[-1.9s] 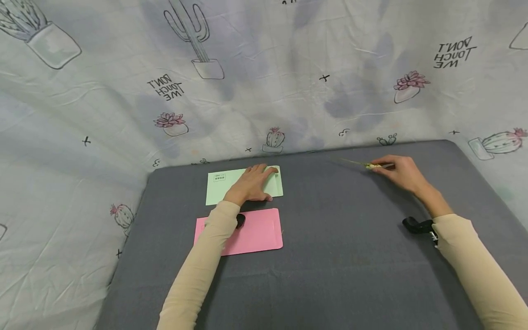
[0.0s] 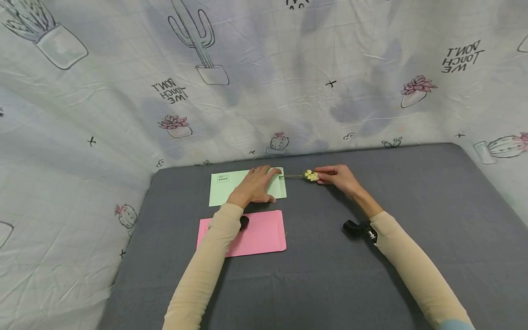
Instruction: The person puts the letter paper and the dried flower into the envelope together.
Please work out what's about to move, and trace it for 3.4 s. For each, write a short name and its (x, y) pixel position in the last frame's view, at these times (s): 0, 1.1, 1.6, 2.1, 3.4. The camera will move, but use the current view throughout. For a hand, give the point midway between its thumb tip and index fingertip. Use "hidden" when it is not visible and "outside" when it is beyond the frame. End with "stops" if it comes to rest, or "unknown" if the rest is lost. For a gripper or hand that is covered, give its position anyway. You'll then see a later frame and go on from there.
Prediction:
dried yellow flower with thin stem: (309, 175) (294, 177) (287, 177) (282, 181) hidden
right hand: (316, 173) (300, 173) (292, 174) (285, 177) (280, 168)

